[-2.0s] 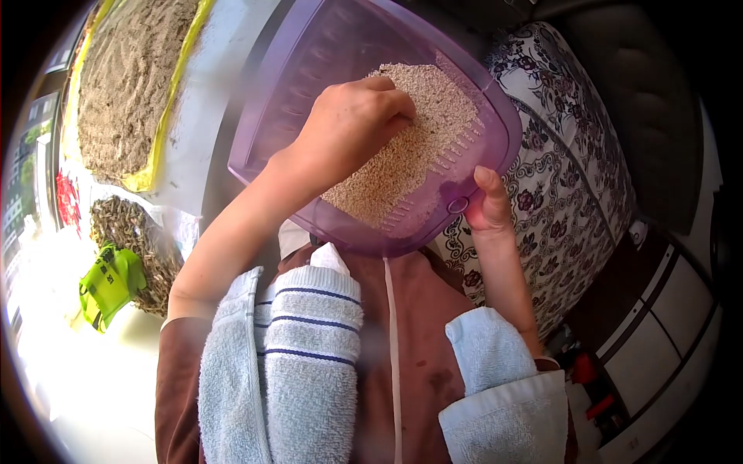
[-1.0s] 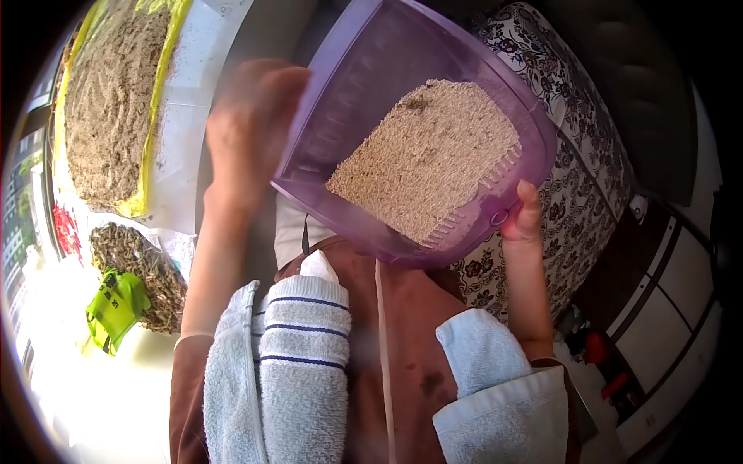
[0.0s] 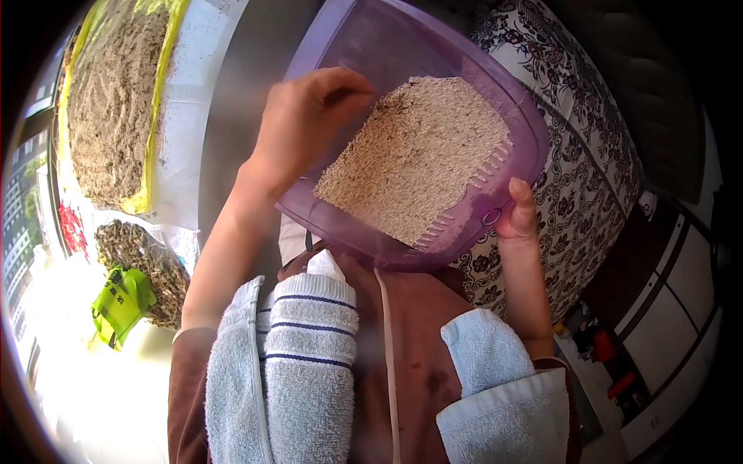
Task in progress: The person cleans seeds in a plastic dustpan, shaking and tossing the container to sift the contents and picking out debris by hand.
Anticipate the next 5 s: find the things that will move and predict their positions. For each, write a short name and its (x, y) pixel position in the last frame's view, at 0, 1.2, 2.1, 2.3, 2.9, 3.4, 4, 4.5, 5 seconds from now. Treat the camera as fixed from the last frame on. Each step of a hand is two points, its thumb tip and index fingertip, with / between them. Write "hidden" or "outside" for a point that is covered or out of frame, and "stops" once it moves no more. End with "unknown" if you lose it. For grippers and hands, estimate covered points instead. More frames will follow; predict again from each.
purple plastic dustpan with seeds: (411, 133) (390, 125) (391, 129) (392, 131) (404, 135) (404, 137) (398, 137) (401, 137) (404, 139)
left hand: (364, 99)/(365, 90) (383, 99)/(385, 85) (359, 97)/(364, 85) (352, 94)/(357, 85) (335, 117)/(298, 61) (342, 104)/(309, 54) (320, 95)/(309, 65) (312, 75)/(302, 60) (353, 115)/(317, 54)
right hand: (512, 181)/(484, 137) (500, 165)/(474, 126) (501, 169)/(473, 129) (502, 171)/(474, 132) (511, 175)/(487, 141) (513, 177)/(493, 145) (510, 177)/(489, 142) (510, 175)/(491, 143) (514, 182)/(493, 149)

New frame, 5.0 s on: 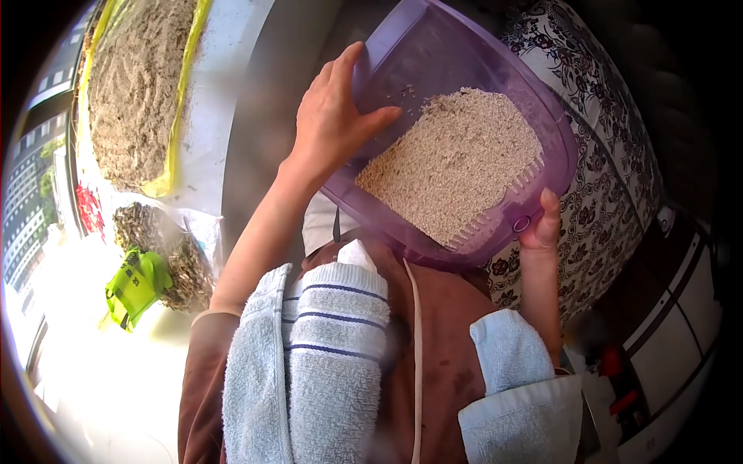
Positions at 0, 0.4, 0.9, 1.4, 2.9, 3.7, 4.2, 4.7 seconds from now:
purple plastic dustpan with seeds: (441, 139) (445, 143) (446, 145) (445, 145) (442, 132) (452, 116) (373, 74) (130, 190)
left hand: (391, 111)/(358, 47) (397, 91)/(366, 43) (390, 82)/(367, 44) (404, 89)/(371, 33) (403, 64)/(371, 28) (287, 66)/(287, 58) (213, 117)/(222, 97) (98, 245)/(104, 221)
right hand: (544, 190)/(525, 155) (544, 196)/(524, 160) (542, 198)/(522, 163) (539, 198)/(519, 161) (541, 187)/(521, 155) (544, 181)/(524, 149) (517, 132)/(482, 86) (212, 172)/(231, 109)

